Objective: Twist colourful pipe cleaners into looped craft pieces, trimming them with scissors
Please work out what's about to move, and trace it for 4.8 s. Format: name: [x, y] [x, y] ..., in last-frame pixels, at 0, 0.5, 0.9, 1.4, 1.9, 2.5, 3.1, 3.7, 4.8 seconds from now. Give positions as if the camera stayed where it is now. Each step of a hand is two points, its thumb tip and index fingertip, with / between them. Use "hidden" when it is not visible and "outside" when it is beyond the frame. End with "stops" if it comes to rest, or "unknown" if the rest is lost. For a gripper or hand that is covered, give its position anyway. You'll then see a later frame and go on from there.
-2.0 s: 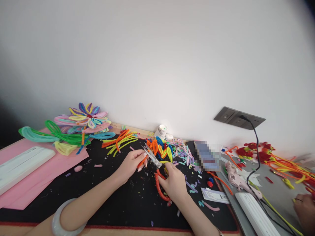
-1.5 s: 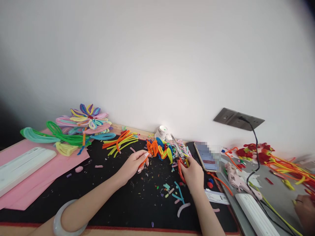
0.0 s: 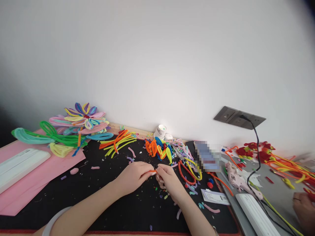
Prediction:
orange pipe cleaner loop: [152, 172] [150, 170] [152, 164] [153, 166] [154, 165] [153, 167] [153, 167] [153, 168] [153, 164]
left hand: [154, 171]/[153, 178] [155, 171]/[151, 178] [153, 166]/[150, 172] [153, 163]/[152, 170] [154, 165]/[151, 170] [155, 168]/[150, 173] [155, 168]/[150, 173] [154, 169]/[150, 174] [151, 161]/[143, 170]

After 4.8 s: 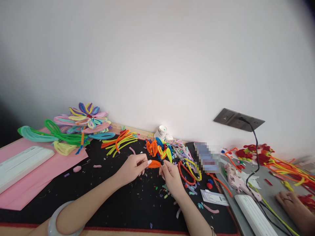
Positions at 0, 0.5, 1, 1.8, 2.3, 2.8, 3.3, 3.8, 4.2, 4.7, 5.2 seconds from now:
yellow pipe cleaner: hidden hidden [128, 139] [134, 135] [144, 157] [146, 163] [144, 156] [147, 161] [148, 169] [150, 174] [151, 174]
yellow pipe cleaner: hidden hidden [129, 141] [133, 136] [142, 154] [152, 165] [163, 168] [165, 166] [168, 162] stops
left hand: [152, 161]/[144, 169] [150, 158]/[143, 166] [126, 143]/[126, 139] [128, 140]/[130, 139] [145, 151]/[142, 154] [150, 159]/[144, 162] [147, 152]/[141, 156] [148, 154]/[147, 153] [152, 163]/[149, 170] [154, 175]/[146, 184] [153, 177]/[145, 186]

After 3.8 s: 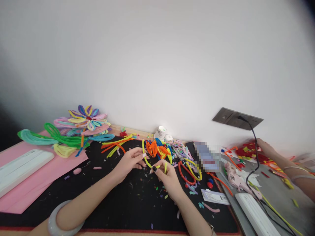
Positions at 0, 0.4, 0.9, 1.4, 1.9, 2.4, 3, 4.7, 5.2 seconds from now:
yellow pipe cleaner: [146, 161] [148, 170] [150, 174] [150, 174] [151, 176] [151, 179] [151, 180] [146, 155] [148, 158]
yellow pipe cleaner: [165, 167] [168, 162] [169, 163] [168, 164] [169, 164] [167, 164] [168, 164] hidden [156, 161]
left hand: [147, 155]/[147, 154] [151, 164]/[149, 170] [154, 175]/[146, 185] [153, 178]/[145, 187] [153, 178]/[146, 188] [153, 182]/[145, 191] [153, 185]/[145, 193] [147, 155]/[146, 163] [148, 160]/[147, 164]
right hand: [155, 168]/[155, 170] [158, 164]/[159, 166] [157, 165]/[159, 168] [157, 166]/[157, 167] [157, 165]/[161, 168] [156, 167]/[160, 168] [156, 168]/[158, 168] unknown

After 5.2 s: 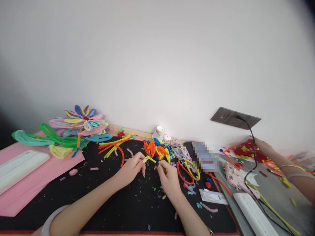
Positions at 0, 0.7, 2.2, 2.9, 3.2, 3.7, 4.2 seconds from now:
yellow pipe cleaner: [154, 161] [152, 164] [147, 158] [146, 159] [144, 157] [148, 162] [151, 172]
left hand: [146, 160]/[145, 164] [148, 162]/[145, 165] [147, 159]/[149, 165] [145, 156]/[144, 164] [145, 156]/[145, 163] [147, 160]/[145, 170] [150, 177]/[139, 186]
right hand: [159, 165]/[157, 171] [157, 167]/[155, 174] [156, 167]/[154, 165] [154, 167]/[152, 171] [159, 163]/[158, 167] [159, 163]/[159, 162] [156, 167]/[159, 170]

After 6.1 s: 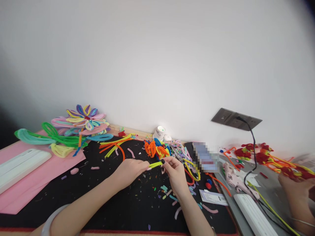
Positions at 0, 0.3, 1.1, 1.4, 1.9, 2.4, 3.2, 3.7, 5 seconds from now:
yellow pipe cleaner: [155, 165] [154, 165] [154, 168] [152, 166] [155, 164] [154, 161] [153, 165] [157, 169] [149, 171]
left hand: [149, 168]/[144, 172] [147, 166]/[143, 171] [147, 167]/[145, 172] [147, 165]/[145, 173] [148, 161]/[142, 170] [147, 159]/[143, 168] [147, 160]/[142, 169] [151, 168]/[146, 177] [152, 174]/[149, 175]
right hand: [163, 161]/[163, 161] [162, 162]/[162, 162] [156, 169]/[153, 171] [158, 166]/[157, 171] [156, 168]/[156, 169] [160, 162]/[157, 166] [157, 167]/[154, 171] [153, 171]/[152, 168] [155, 169]/[158, 175]

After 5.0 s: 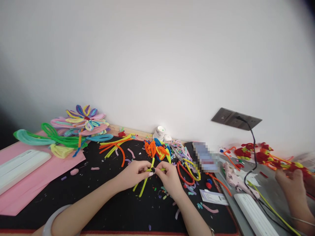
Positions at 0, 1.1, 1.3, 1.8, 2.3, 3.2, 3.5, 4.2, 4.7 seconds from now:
yellow pipe cleaner: [147, 177] [147, 170] [146, 171] [148, 171] [145, 169] [144, 174] [144, 174] [150, 178] [153, 156]
yellow pipe cleaner: [149, 171] [144, 168] [143, 169] [143, 169] [148, 163] [153, 170] stops
left hand: [152, 174]/[149, 176] [151, 163]/[152, 167] [151, 164]/[154, 165] [152, 165]/[153, 167] [147, 158]/[151, 161] [150, 169]/[152, 165] [150, 167]/[149, 169] [151, 169]/[149, 172] [149, 161]/[148, 164]
right hand: [156, 169]/[158, 175] [161, 164]/[162, 171] [161, 163]/[163, 170] [160, 164]/[161, 170] [158, 168]/[157, 171] [154, 172]/[151, 171] [156, 170]/[153, 170] [159, 167]/[158, 170] [155, 170]/[152, 172]

